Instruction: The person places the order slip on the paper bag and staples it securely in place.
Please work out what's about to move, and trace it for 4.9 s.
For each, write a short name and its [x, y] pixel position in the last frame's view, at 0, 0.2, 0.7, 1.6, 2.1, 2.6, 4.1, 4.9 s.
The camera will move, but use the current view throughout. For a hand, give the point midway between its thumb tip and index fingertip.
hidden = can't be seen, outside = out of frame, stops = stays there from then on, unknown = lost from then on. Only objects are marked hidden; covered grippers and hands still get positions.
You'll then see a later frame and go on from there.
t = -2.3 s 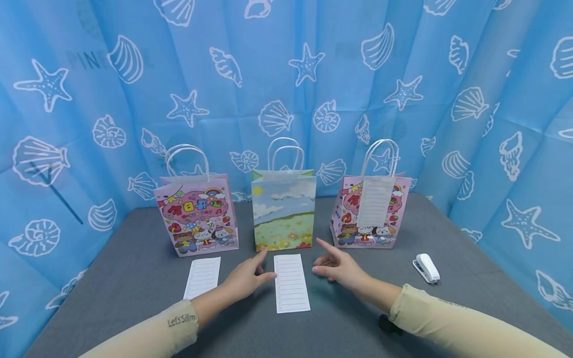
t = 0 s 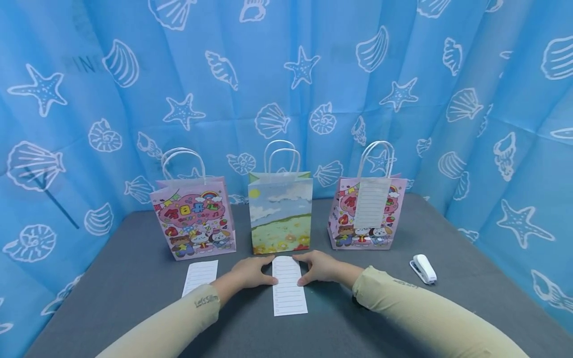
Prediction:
white lined order slip: [288, 285] [289, 285] [287, 285] [286, 275] [287, 268] [284, 255] [284, 221] [283, 209]
left hand: [282, 269] [285, 267] [282, 264] [280, 243] [280, 237] [279, 226] [276, 204] [271, 174]
right hand: [300, 271] [300, 272] [301, 268] [302, 246] [301, 235] [301, 225] [301, 198] [300, 186]

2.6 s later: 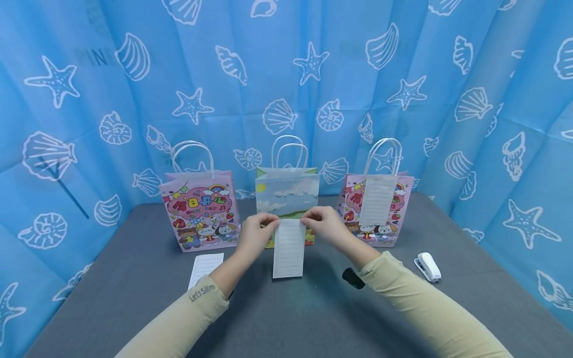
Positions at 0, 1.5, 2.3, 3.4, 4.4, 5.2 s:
white lined order slip: [289, 250] [290, 216] [289, 204] stops
left hand: [285, 221] [283, 199] [278, 169] [283, 179] stops
right hand: [307, 221] [308, 194] [306, 182] [306, 173] [305, 173] [326, 174]

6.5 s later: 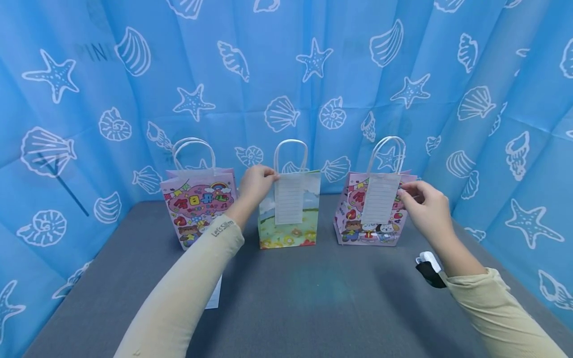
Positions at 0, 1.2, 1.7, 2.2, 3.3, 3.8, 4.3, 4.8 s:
white stapler: [429, 262] [429, 262] [428, 264] [428, 266] [415, 249] [408, 235] [393, 230] [387, 226]
right hand: [407, 189] [435, 236] unknown

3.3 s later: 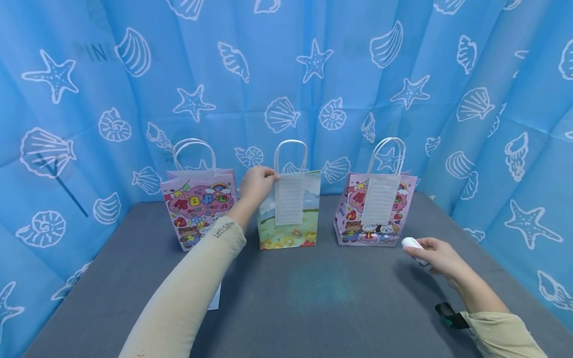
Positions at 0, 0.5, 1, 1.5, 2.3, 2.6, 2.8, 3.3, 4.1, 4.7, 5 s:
white stapler: [415, 250] [408, 236] [393, 231] [387, 226] [378, 218] [373, 219] [368, 214] [360, 211] [329, 194] [300, 175] [291, 171]
right hand: [415, 247] [403, 236] [391, 230] [385, 218] [380, 211] [372, 213] [369, 212] [361, 207] [327, 196] [297, 176] [291, 173]

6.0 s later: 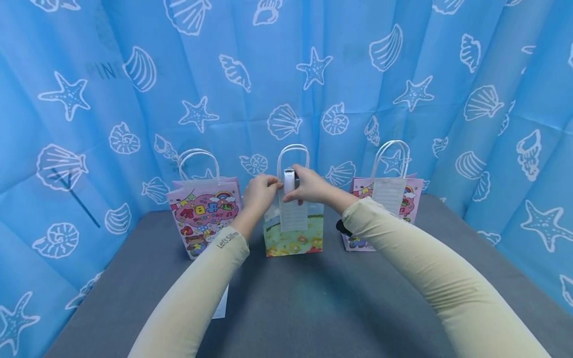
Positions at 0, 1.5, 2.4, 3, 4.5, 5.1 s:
white stapler: [289, 181] [307, 173] [375, 191] [400, 203] [441, 233] [445, 243]
left hand: [288, 182] [288, 181] [269, 189] [255, 205] [220, 229] [212, 236]
right hand: [289, 186] [304, 177] [371, 185] [397, 198] [446, 224] [452, 233]

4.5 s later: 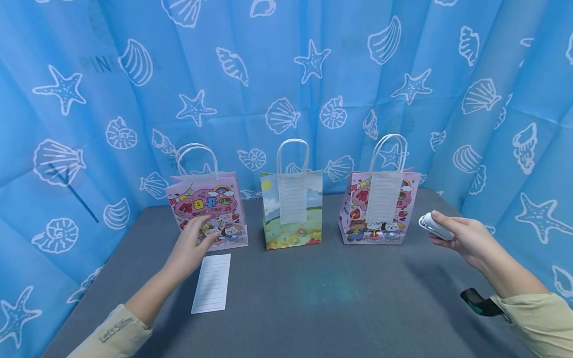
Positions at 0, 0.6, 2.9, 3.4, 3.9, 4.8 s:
white stapler: [437, 227] [441, 236] hidden hidden [437, 257] [437, 257]
left hand: [219, 224] [212, 231] [211, 246] [211, 250] [208, 253] [205, 259]

